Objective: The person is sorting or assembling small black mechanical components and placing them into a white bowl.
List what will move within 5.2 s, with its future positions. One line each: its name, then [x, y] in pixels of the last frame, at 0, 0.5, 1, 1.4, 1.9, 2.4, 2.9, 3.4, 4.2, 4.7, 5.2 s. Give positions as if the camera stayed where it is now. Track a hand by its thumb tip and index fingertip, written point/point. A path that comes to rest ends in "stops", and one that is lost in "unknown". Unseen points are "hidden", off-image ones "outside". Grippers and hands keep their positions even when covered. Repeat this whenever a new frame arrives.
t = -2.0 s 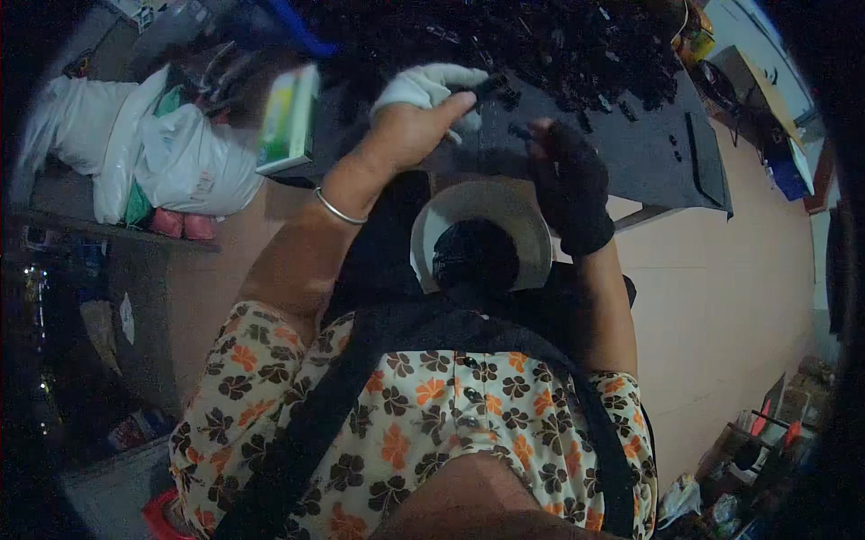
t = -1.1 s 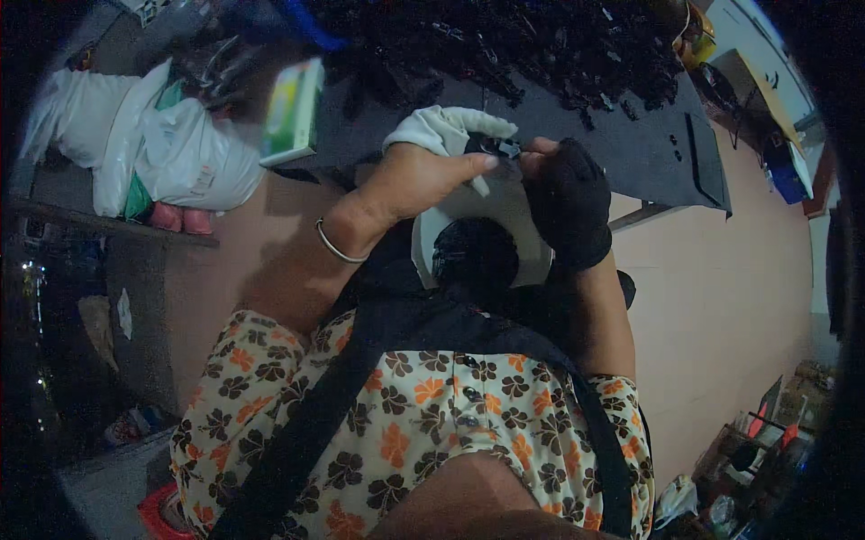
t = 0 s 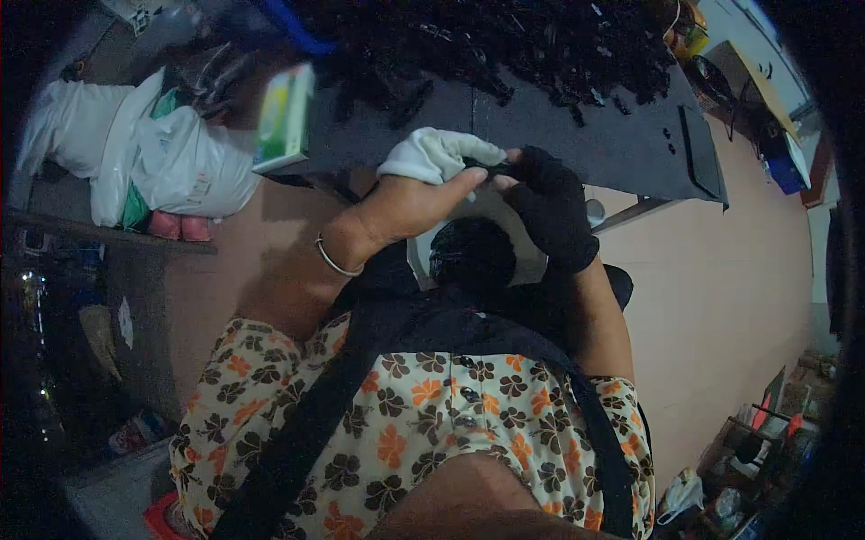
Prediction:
black plastic clip: [495, 89] [495, 89] [506, 88] [495, 130] [505, 152] [514, 130] [507, 144] [484, 178] hidden hidden hidden
black plastic clip: hidden hidden hidden hidden hidden hidden hidden hidden [461, 112] [472, 153] [476, 139]
left hand: [483, 175]/[496, 160] [488, 174]/[498, 162] [484, 84]/[504, 77] [483, 116]/[496, 111] [488, 142]/[508, 141] [502, 164]/[522, 144] [491, 180]/[511, 148] [477, 193]/[490, 167] [432, 110]/[450, 98] [454, 134]/[475, 130] [466, 152]/[477, 128]
right hand: [500, 179]/[506, 158] [505, 185]/[513, 169] [569, 131]/[572, 111] [531, 154]/[529, 136] [520, 171]/[516, 160] [508, 162]/[504, 169] [507, 155]/[502, 179] [493, 185]/[498, 175] [509, 132]/[504, 113] [504, 168]/[503, 158] [514, 158]/[519, 151]

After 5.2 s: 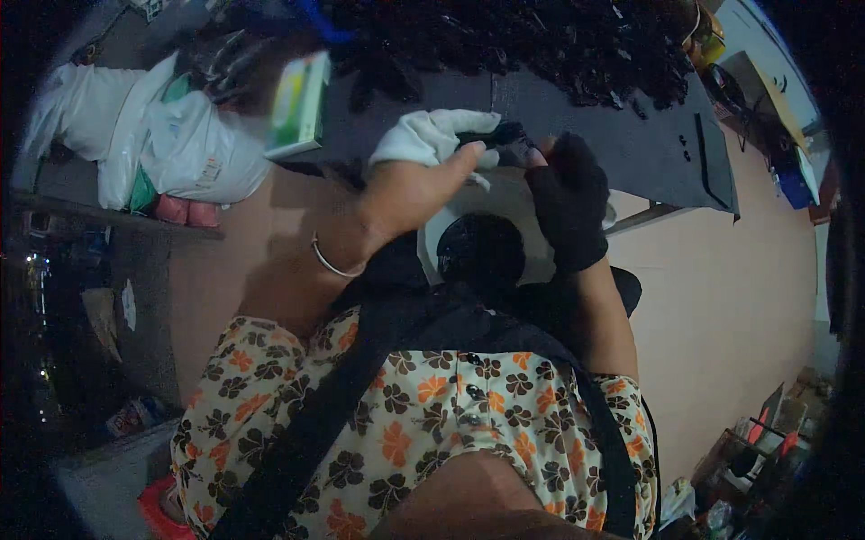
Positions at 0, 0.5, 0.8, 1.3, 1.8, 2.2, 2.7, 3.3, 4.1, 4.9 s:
black plastic clip: [496, 136] [497, 151] [487, 167] hidden hidden hidden hidden hidden hidden hidden
black plastic clip: hidden hidden hidden hidden hidden hidden [471, 122] [485, 148] [477, 151] [496, 197]
left hand: [486, 149]/[498, 125] [484, 163]/[492, 141] [483, 171]/[493, 154] [422, 104]/[403, 67] [412, 89]/[406, 76] [399, 88]/[393, 78] [456, 131]/[455, 108] [473, 160]/[493, 125] [466, 175]/[478, 131] [464, 114]/[446, 63]
right hand: [533, 158]/[538, 151] [500, 163]/[507, 161] [492, 177]/[504, 153] [567, 92]/[587, 81] [528, 128]/[531, 109] [514, 145]/[513, 130] [511, 151]/[507, 136] [494, 144]/[492, 155] [483, 162]/[487, 161] [559, 134]/[569, 128]

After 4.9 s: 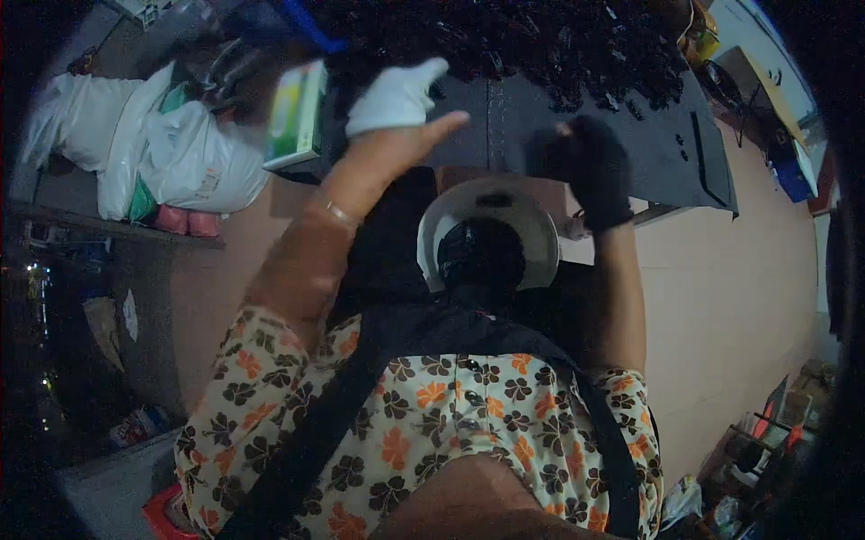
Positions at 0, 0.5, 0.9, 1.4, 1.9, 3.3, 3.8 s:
black plastic clip: hidden hidden hidden hidden hidden [481, 104] [488, 129]
left hand: [459, 119]/[440, 69] [407, 101]/[405, 77] [465, 150]/[477, 121] [470, 167]/[489, 131] [472, 163]/[487, 147] [459, 97]/[470, 92] [481, 139]/[488, 117]
right hand: [556, 136]/[566, 129] [554, 128]/[556, 111] [506, 156]/[503, 140] [511, 162]/[502, 144] [502, 173]/[495, 157] [530, 134]/[524, 121] [520, 151]/[518, 136]

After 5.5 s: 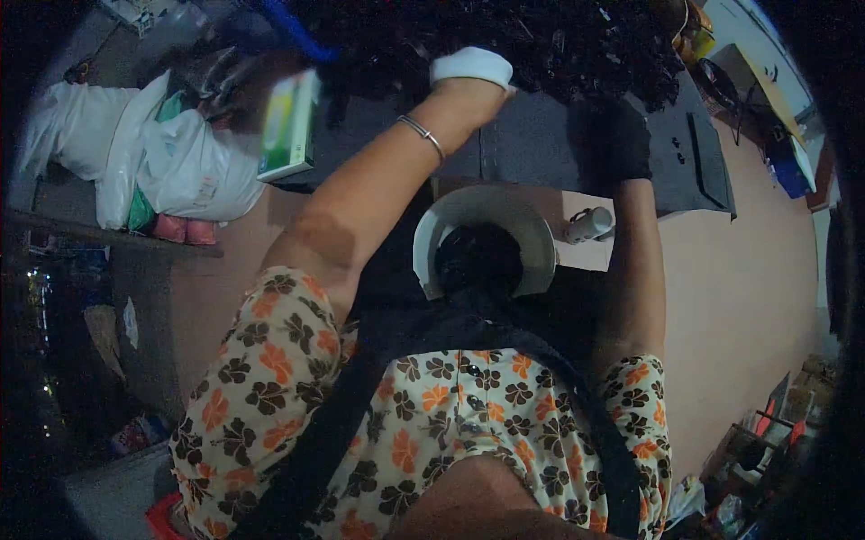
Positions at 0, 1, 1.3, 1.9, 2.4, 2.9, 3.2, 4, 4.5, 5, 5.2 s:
black plastic clip: hidden [500, 138] [502, 131] [512, 135] [490, 159] [472, 195] [459, 232] hidden hidden hidden hidden
left hand: [515, 90]/[500, 73] [489, 146]/[499, 122] [493, 154]/[502, 123] [492, 174]/[501, 149] [474, 167]/[484, 146] [462, 206]/[468, 180] [446, 248]/[449, 227] [440, 95]/[418, 37] [490, 123]/[486, 72] [459, 130]/[468, 95] [442, 119]/[457, 90]
right hand: [584, 115]/[600, 111] [531, 155]/[527, 145] [541, 152]/[543, 147] [510, 158]/[510, 169] [517, 193]/[511, 174] [511, 232]/[494, 211] [475, 250]/[477, 205] [622, 130]/[639, 113] [561, 119]/[567, 98] [579, 144]/[587, 130] [574, 146]/[580, 129]

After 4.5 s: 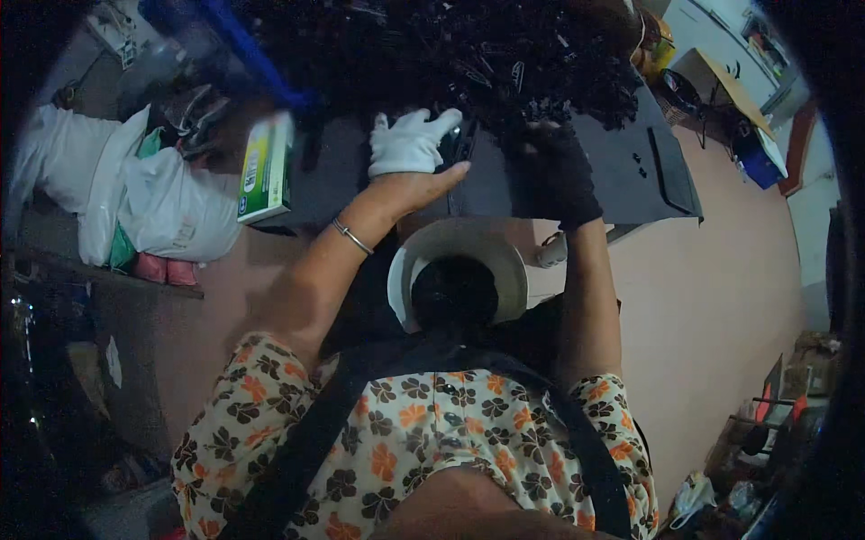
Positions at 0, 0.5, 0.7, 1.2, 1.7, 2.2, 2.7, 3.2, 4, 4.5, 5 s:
black plastic clip: hidden hidden [414, 149] [428, 169] [449, 201] [462, 214] hidden hidden hidden hidden hidden
black plastic clip: hidden [473, 152] [473, 152] [473, 152] [473, 152] [473, 152] [483, 145] [459, 164] [455, 201] [466, 178] [463, 212]
left hand: [457, 160]/[451, 112] [428, 169]/[435, 135] [412, 160]/[424, 132] [410, 163]/[427, 145] [435, 184]/[458, 185] [449, 224]/[457, 207] [468, 162]/[468, 145] [439, 157]/[452, 151] [450, 207]/[456, 187] [466, 218]/[483, 194] [449, 222]/[457, 203]
right hand: [525, 150]/[530, 129] [544, 172]/[550, 158] [539, 174]/[543, 157] [548, 166]/[555, 147] [479, 216]/[477, 208] [465, 225]/[475, 208] [532, 161]/[538, 145] [520, 178]/[519, 168] [479, 220]/[476, 216] [473, 206]/[471, 193] [462, 223]/[470, 201]

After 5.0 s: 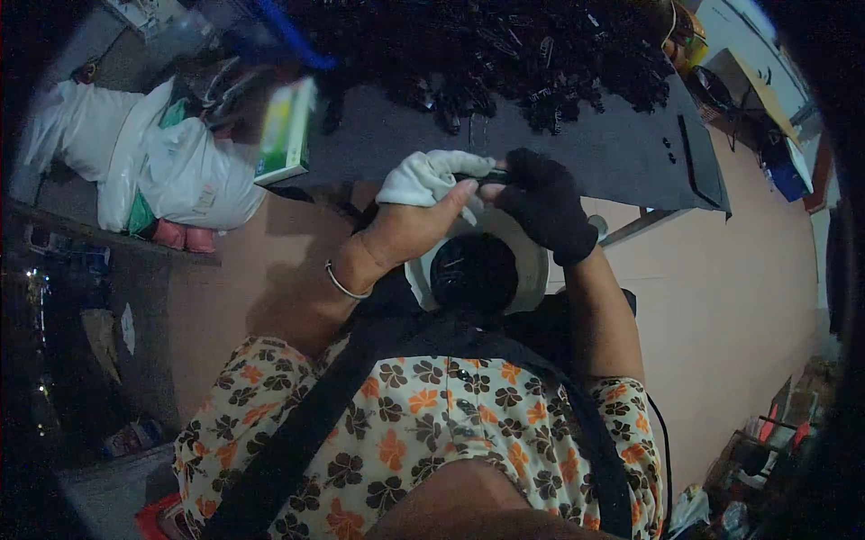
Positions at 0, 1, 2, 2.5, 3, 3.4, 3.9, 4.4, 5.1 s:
black plastic clip: hidden [460, 134] [496, 139] [490, 153] [491, 203] hidden hidden hidden hidden
black plastic clip: hidden hidden hidden hidden hidden hidden [444, 115] [470, 147] [481, 145]
left hand: [472, 185]/[482, 168] [437, 142]/[444, 117] [477, 172]/[499, 143] [474, 174]/[481, 147] [483, 174]/[483, 131] [468, 110]/[474, 89] [428, 127]/[432, 103] [467, 153]/[475, 131] [472, 158]/[474, 139]
right hand: [486, 189]/[495, 167] [526, 157]/[524, 133] [498, 159]/[498, 163] [487, 167]/[490, 171] [521, 174]/[528, 153] [559, 130]/[567, 119] [557, 134]/[559, 117] [499, 148]/[482, 141] [509, 158]/[505, 139]

